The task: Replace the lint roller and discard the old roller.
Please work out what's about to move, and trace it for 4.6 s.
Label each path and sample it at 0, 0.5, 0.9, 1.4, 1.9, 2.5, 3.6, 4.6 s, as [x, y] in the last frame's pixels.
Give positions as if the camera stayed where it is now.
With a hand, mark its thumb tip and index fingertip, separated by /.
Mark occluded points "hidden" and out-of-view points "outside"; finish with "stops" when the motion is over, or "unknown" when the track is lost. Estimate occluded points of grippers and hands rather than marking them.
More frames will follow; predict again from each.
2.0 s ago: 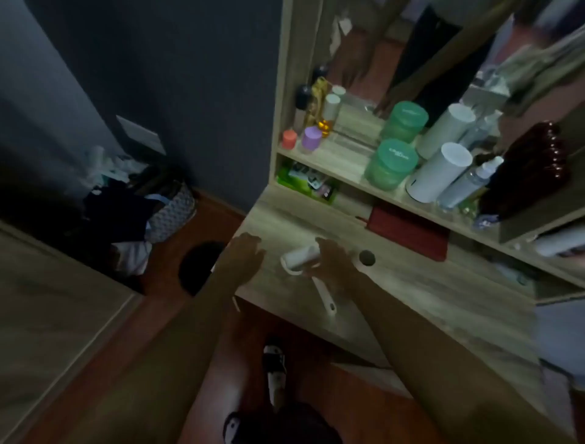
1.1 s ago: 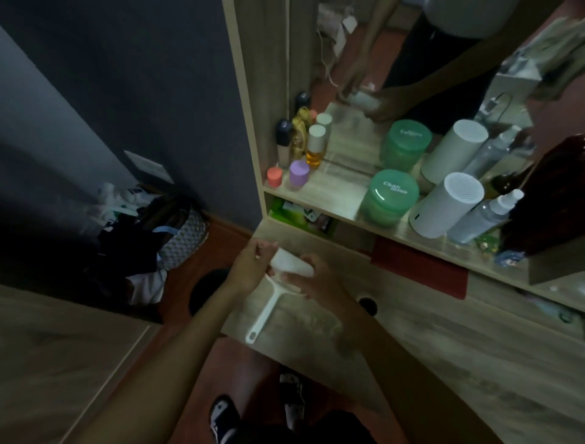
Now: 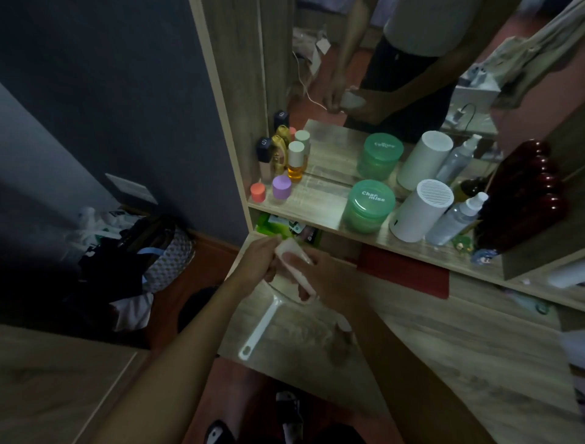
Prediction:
white lint roller handle: [273, 307] [286, 294] [269, 300] stops
white lint roll: [296, 265] [318, 257] [311, 265] [282, 255] [290, 263] [283, 282] [245, 307] [265, 303]
round white end cap: hidden hidden hidden [275, 281] [248, 302] [245, 307] hidden hidden
round white end cap: [285, 245] [313, 235] [305, 243] [285, 231] [302, 243] [305, 269] hidden hidden
left hand: [278, 238]/[280, 254] [261, 263]/[270, 283] [258, 251]/[270, 267] [257, 263]/[281, 267] [245, 301]/[247, 289] [239, 289]/[240, 286] [237, 306]/[238, 293] [263, 311]/[264, 285]
right hand: [287, 250]/[288, 259] [311, 241]/[309, 253] [301, 248]/[301, 261] [271, 245]/[292, 240] [285, 252]/[308, 240] [282, 275]/[295, 263] [269, 302]/[264, 307] [266, 306]/[266, 313]

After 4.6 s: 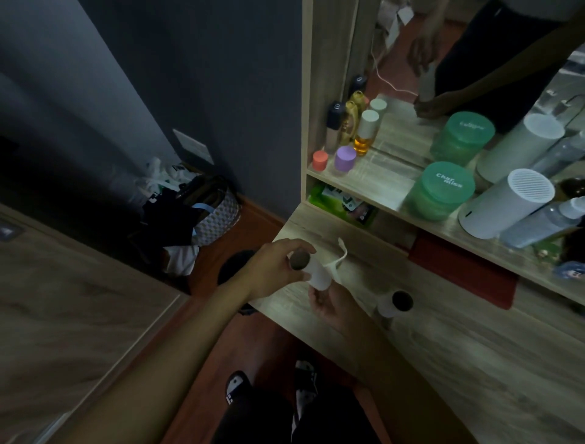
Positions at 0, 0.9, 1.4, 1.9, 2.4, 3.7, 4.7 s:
white lint roll: [312, 270] [304, 270] [308, 272] [304, 265] [288, 257] [285, 265] [257, 262]
round white end cap: hidden hidden hidden hidden [315, 258] [313, 273] [310, 287]
left hand: [311, 276]/[315, 252] [301, 271]/[301, 252] [300, 271]/[298, 255] [289, 256]/[289, 247] [273, 244]/[278, 248] [272, 251]/[275, 251] [243, 255]/[241, 255]
right hand: [311, 274]/[309, 281] [314, 261]/[310, 277] [316, 262]/[311, 277] [313, 275]/[307, 275] [314, 258]/[311, 251] [312, 271]/[305, 264] [302, 282]/[302, 267]

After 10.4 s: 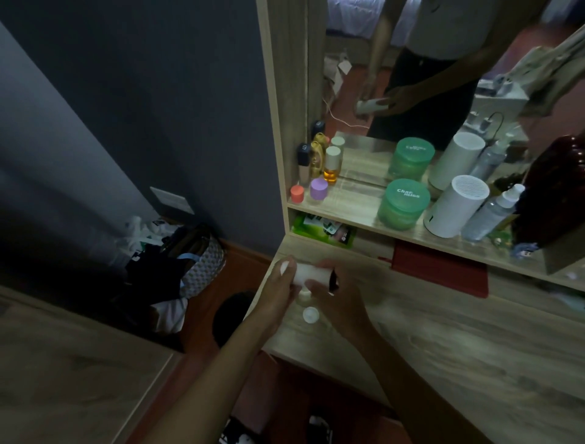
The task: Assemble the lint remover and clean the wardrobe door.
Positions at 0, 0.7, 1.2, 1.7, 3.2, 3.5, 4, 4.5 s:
white lint roller handle: [305, 293] [305, 293] [305, 293] [305, 293] [310, 269] [311, 270] [313, 265] [317, 279]
white lint roll: [311, 276] [273, 283] [271, 284] [275, 271] [283, 244] [284, 248] [288, 246] [302, 253]
round white end cap: [284, 270] [245, 283] [244, 287] [253, 282] [281, 274] [280, 277] [281, 276] [296, 284]
round white end cap: [311, 315] [306, 314] [301, 286] [294, 259] [286, 220] [287, 222] [293, 219] [308, 225]
left hand: [290, 262]/[297, 257] [249, 272]/[252, 271] [249, 277]/[254, 278] [259, 266]/[264, 274] [279, 226]/[282, 222] [280, 228]/[280, 224] [287, 229]/[290, 225] [305, 234]/[304, 219]
right hand: [308, 277]/[317, 262] [308, 312]/[306, 303] [301, 272]/[302, 267] [294, 260]/[293, 255] [281, 278]/[307, 228] [279, 287]/[307, 224] [278, 286]/[309, 223] [321, 219]/[311, 225]

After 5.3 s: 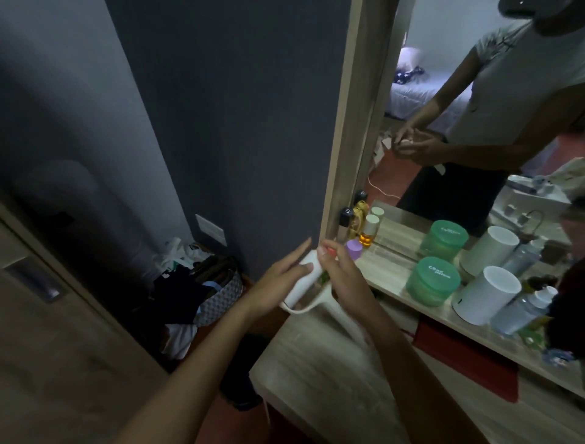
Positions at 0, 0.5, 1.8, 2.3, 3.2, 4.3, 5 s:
white lint roller handle: [327, 298] [189, 218] outside outside outside outside outside
white lint roll: [304, 278] [174, 197] outside outside outside outside outside
round white end cap: [287, 305] [148, 215] outside outside outside outside outside
round white end cap: [319, 255] [198, 178] [9, 167] [9, 167] hidden hidden hidden
wooden sliding wardrobe door: [59, 366] [59, 366] outside outside outside hidden hidden
left hand: [311, 262]/[315, 238] [116, 206]/[103, 186] [24, 274]/outside [12, 275]/outside outside outside outside
right hand: [317, 248]/[315, 242] [192, 236]/[213, 252] outside/[26, 247] [11, 229]/[26, 238] outside outside outside

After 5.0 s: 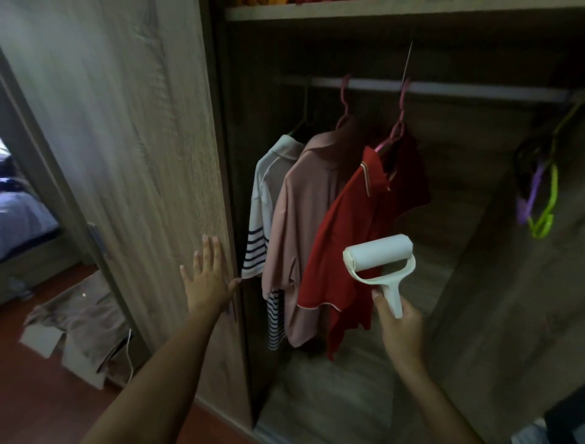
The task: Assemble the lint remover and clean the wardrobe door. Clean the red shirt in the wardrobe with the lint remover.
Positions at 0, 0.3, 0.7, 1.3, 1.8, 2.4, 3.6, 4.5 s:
white lint roller handle: [390, 285] [400, 268] [395, 255] [415, 238] [358, 230] [311, 256] [300, 294] [303, 320]
white lint roll: [378, 253] [386, 239] [381, 228] [403, 213] [350, 204] [300, 235] [291, 274] [292, 300]
round white end cap: [349, 259] [357, 247] [357, 233] [389, 209] [331, 202] [278, 239] hidden hidden
wooden sliding wardrobe door: [142, 201] [143, 206] [163, 197] stops
red polo shirt: [361, 229] [361, 229] [361, 229] [374, 246] [355, 245] [338, 235] [335, 223] [324, 220]
left hand: [243, 277]/[211, 239] [237, 276]/[206, 236] [284, 242]/[261, 215] [291, 238]/[290, 242] [272, 252]/[252, 264] [225, 227]/[217, 228] [228, 235]/[228, 249] [229, 230]/[230, 241]
right hand: [376, 294]/[375, 308] [386, 280]/[392, 302] [382, 264]/[387, 268] [406, 242]/[408, 242] [353, 237]/[352, 236] [311, 267]/[309, 264] [299, 304]/[298, 297] [304, 329]/[306, 320]

